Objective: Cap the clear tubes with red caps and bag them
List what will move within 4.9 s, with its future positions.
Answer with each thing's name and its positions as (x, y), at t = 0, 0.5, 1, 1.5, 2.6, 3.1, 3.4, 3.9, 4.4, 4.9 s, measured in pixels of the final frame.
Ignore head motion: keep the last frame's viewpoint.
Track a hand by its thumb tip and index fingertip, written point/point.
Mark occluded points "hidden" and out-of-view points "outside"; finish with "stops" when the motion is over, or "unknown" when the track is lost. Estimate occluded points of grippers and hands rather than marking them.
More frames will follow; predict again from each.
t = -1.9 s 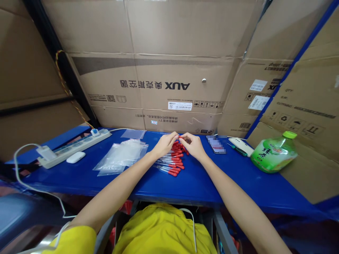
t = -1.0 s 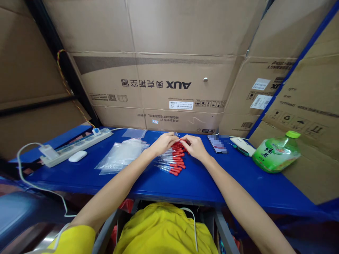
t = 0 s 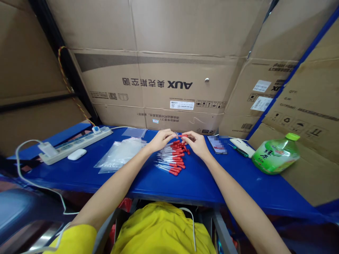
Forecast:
clear tube: (177, 135) (177, 137) (177, 137) (178, 137) (177, 138) (177, 136) (176, 135) (176, 137) (174, 138) (169, 147)
red cap: (184, 135) (182, 138) (182, 137) (183, 137) (182, 137) (182, 136) (181, 135) (181, 137) (183, 139) (177, 148)
left hand: (176, 135)/(178, 139) (177, 137)/(178, 141) (177, 137)/(178, 141) (177, 138)/(178, 142) (178, 137)/(179, 141) (178, 137)/(179, 141) (178, 137)/(179, 137) (178, 138)/(180, 138) (170, 130)/(174, 131) (169, 137)/(169, 135)
right hand: (183, 138)/(181, 136) (182, 138)/(182, 139) (181, 138)/(182, 140) (181, 139)/(181, 140) (180, 139)/(180, 140) (180, 138)/(180, 139) (181, 137)/(180, 136) (181, 138)/(181, 138) (180, 139)/(179, 139) (177, 148)/(177, 148)

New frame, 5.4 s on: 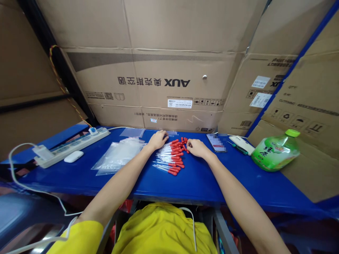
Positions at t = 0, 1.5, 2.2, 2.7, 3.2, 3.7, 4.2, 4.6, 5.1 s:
clear tube: (166, 135) (176, 135) (176, 138) (176, 136) (174, 137) (173, 137) (175, 135) (174, 133) (172, 136)
red cap: (188, 145) (181, 135) (180, 138) (181, 136) (178, 137) (177, 137) (180, 135) (182, 134) (179, 136)
left hand: (168, 137)/(168, 137) (177, 136)/(176, 140) (177, 138)/(180, 139) (177, 136)/(180, 138) (176, 136)/(177, 140) (176, 137)/(175, 144) (176, 134)/(177, 134) (173, 129)/(171, 135) (174, 132)/(170, 138)
right hand: (189, 148)/(188, 148) (181, 138)/(179, 136) (181, 138)/(179, 138) (180, 137)/(178, 137) (179, 138)/(176, 136) (178, 140)/(174, 139) (181, 135)/(180, 135) (182, 136)/(182, 134) (181, 138)/(181, 137)

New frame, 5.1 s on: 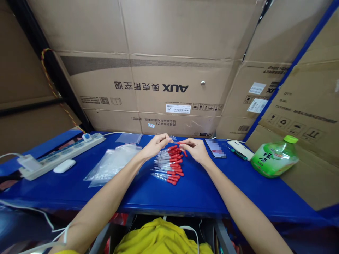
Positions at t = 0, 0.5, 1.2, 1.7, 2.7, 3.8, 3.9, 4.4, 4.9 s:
clear tube: (171, 143) (173, 140) (171, 141) (168, 142) (169, 149) hidden hidden hidden hidden
clear tube: hidden hidden hidden hidden hidden (170, 138) (170, 137) (174, 139) (178, 139)
red cap: hidden hidden hidden hidden hidden (186, 147) (186, 146) (186, 148) (184, 138)
left hand: (173, 139)/(169, 145) (173, 137)/(171, 142) (158, 127)/(162, 139) (157, 129)/(159, 140) (161, 137)/(162, 139) (171, 141)/(169, 141) (169, 140)/(168, 139) (176, 140)/(176, 142) (179, 138)/(181, 143)
right hand: (180, 145)/(180, 144) (180, 144)/(180, 140) (176, 145)/(177, 142) (175, 146)/(175, 146) (178, 150)/(177, 149) (185, 151)/(185, 146) (184, 153)/(185, 148) (186, 153)/(185, 149) (183, 141)/(184, 137)

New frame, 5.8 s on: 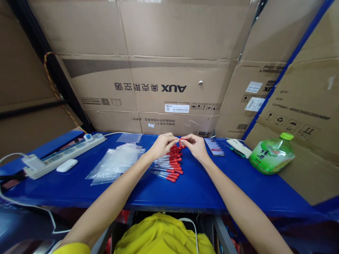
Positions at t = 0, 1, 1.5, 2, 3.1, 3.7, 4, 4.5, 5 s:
clear tube: (176, 140) (176, 140) (176, 134) (170, 138) stops
red cap: (181, 140) (180, 140) (186, 138) (176, 140) stops
left hand: (179, 140)/(180, 144) (178, 142)/(180, 142) (159, 127)/(168, 125) (158, 127)/(158, 135) (158, 128)/(156, 137) (158, 128)/(156, 137) (158, 128)/(157, 137) stops
right hand: (181, 140)/(182, 140) (179, 142)/(180, 141) (183, 138)/(183, 137) (177, 142)/(177, 139) (175, 142)/(177, 143) stops

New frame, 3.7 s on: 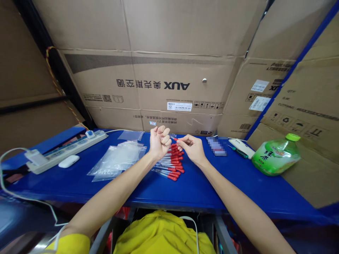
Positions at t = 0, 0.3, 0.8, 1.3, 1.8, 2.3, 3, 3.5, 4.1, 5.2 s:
clear tube: (171, 138) (171, 138) (171, 139) (172, 138) (169, 148) hidden hidden hidden hidden hidden
red cap: (176, 140) (176, 140) (176, 140) (176, 138) (177, 148) hidden hidden hidden hidden hidden
clear tube: hidden hidden hidden hidden hidden (168, 138) (171, 138) (173, 135) (173, 135) (178, 137)
red cap: hidden hidden hidden hidden hidden (185, 143) (187, 143) (186, 142) (187, 144) (183, 137)
left hand: (160, 126)/(158, 135) (160, 126)/(158, 135) (160, 127)/(159, 135) (162, 126)/(161, 135) (163, 135)/(165, 133) (167, 140)/(167, 139) (168, 139)/(171, 139) (170, 136)/(170, 136) (172, 135)/(173, 140) (179, 137)/(180, 142)
right hand: (177, 141)/(179, 143) (176, 141)/(178, 143) (176, 142)/(179, 144) (177, 141)/(178, 142) (176, 149)/(177, 149) (191, 140)/(186, 137) (187, 147)/(187, 143) (186, 144)/(187, 143) (185, 145)/(189, 142) (182, 139)/(181, 137)

